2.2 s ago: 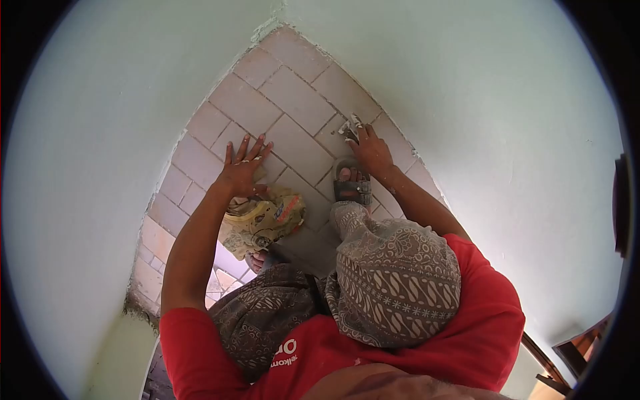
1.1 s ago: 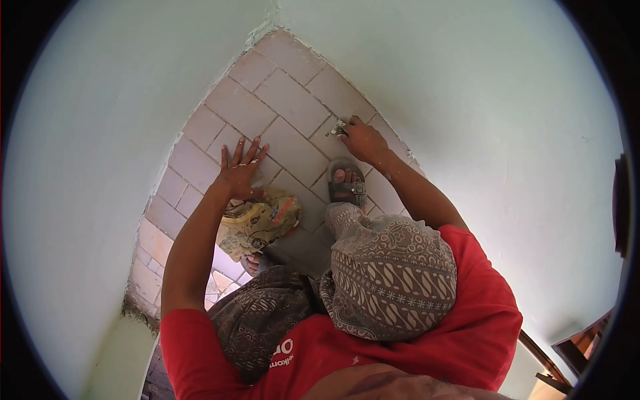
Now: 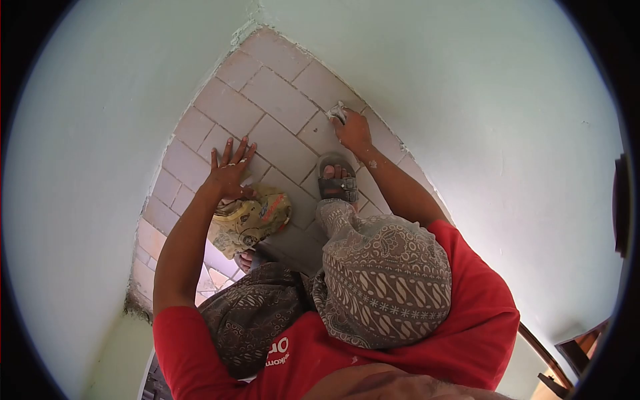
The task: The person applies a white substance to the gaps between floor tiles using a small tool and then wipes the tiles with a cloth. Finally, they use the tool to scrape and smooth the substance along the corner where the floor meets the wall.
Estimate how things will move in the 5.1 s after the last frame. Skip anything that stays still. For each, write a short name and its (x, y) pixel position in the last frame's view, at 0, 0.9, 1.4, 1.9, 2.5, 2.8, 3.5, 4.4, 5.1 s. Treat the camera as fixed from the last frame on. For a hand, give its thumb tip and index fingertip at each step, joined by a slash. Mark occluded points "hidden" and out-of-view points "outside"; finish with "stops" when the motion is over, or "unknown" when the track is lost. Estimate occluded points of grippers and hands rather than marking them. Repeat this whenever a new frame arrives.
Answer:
small putty scraper: (337, 113) (333, 135) (332, 137) (324, 126) (320, 114) (319, 122) (314, 129) (317, 124) (328, 122)
right hand: (332, 119)/(338, 114) (337, 148)/(336, 142) (336, 147)/(336, 144) (326, 134)/(329, 129) (321, 126)/(324, 122) (319, 134)/(321, 128) (317, 139)/(319, 136) (321, 136)/(323, 134) (332, 129)/(334, 128)

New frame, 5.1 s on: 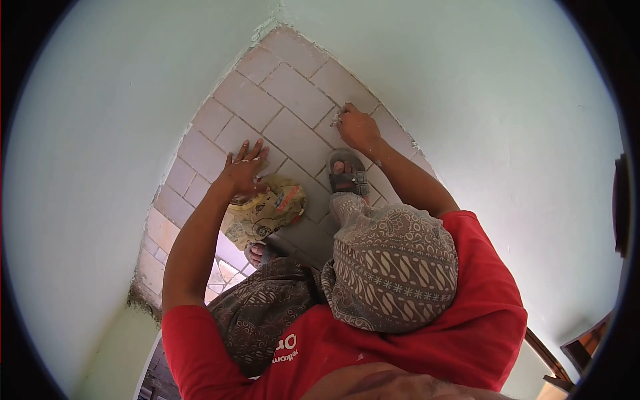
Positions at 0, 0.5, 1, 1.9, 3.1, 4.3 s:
small putty scraper: (338, 118) (326, 116) (322, 124) (321, 117) (329, 115) (321, 108)
right hand: (342, 125)/(344, 124) (330, 133)/(332, 133) (322, 130)/(327, 127) (317, 123)/(320, 119) (330, 123)/(332, 119) (320, 114)/(322, 112)

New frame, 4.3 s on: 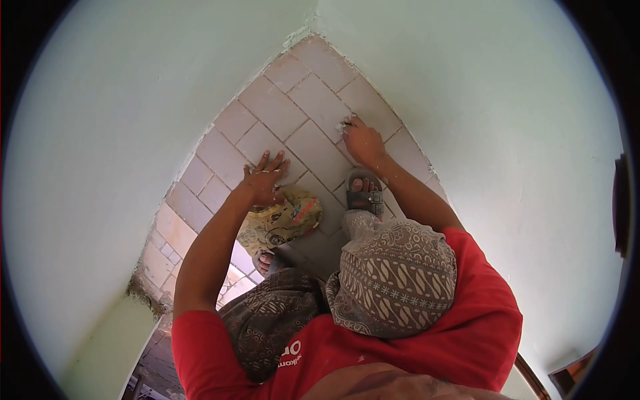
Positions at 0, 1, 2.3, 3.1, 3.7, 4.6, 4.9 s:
small putty scraper: (344, 125) (330, 121) (402, 179) (384, 149) (389, 177) (393, 152) (386, 163)
left hand: (280, 205)/(286, 162) (280, 206)/(286, 166) (338, 146)/(332, 105) (292, 181)/(311, 143) (292, 180)/(314, 146) (288, 179)/(306, 143) (285, 183)/(304, 146)
right hand: (343, 131)/(344, 130) (333, 129)/(335, 130) (401, 189)/(400, 182) (386, 159)/(384, 153) (390, 190)/(387, 183) (394, 167)/(392, 162) (386, 173)/(385, 169)

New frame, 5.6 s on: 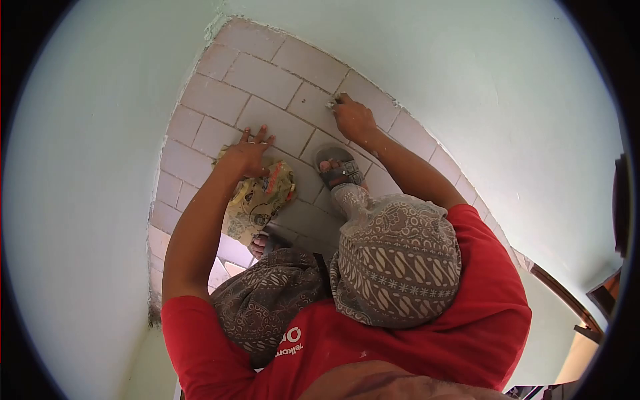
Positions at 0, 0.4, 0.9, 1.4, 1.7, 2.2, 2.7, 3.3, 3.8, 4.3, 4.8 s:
small putty scraper: (334, 103) (326, 113) (319, 97) (305, 90) (300, 76) (274, 42) (270, 47) (287, 48) (283, 49) (268, 43) (277, 77)
left hand: (264, 176)/(271, 137) (264, 180)/(269, 140) (260, 185)/(262, 143) (257, 185)/(260, 147) (258, 189)/(261, 146) (258, 188)/(259, 146) (267, 192)/(267, 151) (282, 155)/(261, 106) (294, 143)/(262, 97) unknown
right hand: (339, 113)/(339, 113) (332, 126)/(330, 123) (324, 107)/(323, 104) (311, 101)/(310, 97) (305, 85)/(306, 84) (279, 48)/(278, 50) (277, 54)/(274, 53) (289, 59)/(290, 54) (285, 59)/(287, 54) (272, 52)/(270, 48) (282, 85)/(279, 78)

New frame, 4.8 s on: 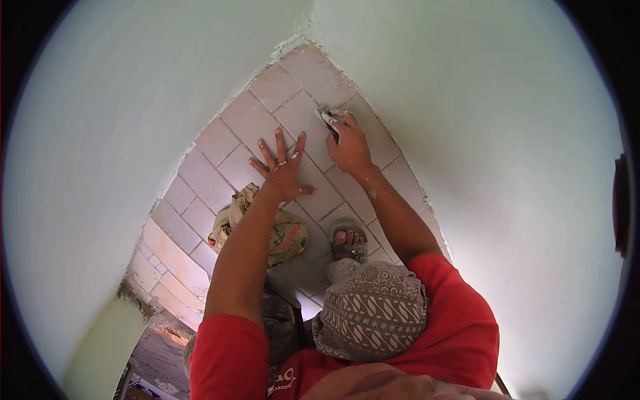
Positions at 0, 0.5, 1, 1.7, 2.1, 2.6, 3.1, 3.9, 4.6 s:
small putty scraper: (327, 119) (370, 175) (388, 171) (367, 143) (345, 95) (340, 91) (337, 79) (331, 73) (324, 66)
yellow patterned cloth: (262, 232) (262, 245) (242, 244) stops
left hand: (315, 197)/(304, 136) (251, 254)/(275, 233) (236, 261)/(239, 248) (322, 116)/(317, 82) (318, 113)/(317, 81) unknown
right hand: (329, 131)/(329, 121) (366, 189)/(374, 174) (389, 186)/(392, 175) (374, 165)/(371, 155) (348, 113)/(345, 102) (348, 114)/(343, 100) (343, 94)/(339, 88) (339, 88)/(334, 81) (332, 79)/(327, 72)

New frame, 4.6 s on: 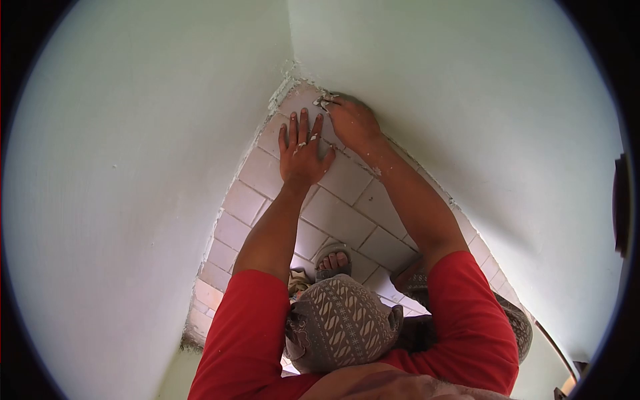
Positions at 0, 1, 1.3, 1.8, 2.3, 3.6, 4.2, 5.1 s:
small putty scraper: (324, 101) (328, 105) (329, 105) (325, 100) (321, 99) (336, 128) (344, 142) (330, 92)
right hand: (336, 113)/(329, 106) (339, 118)/(332, 111) (339, 120)/(333, 110) (335, 112)/(329, 106) (330, 110)/(324, 103) (336, 143)/(335, 124) (330, 150)/(341, 135) (318, 100)/(330, 87)

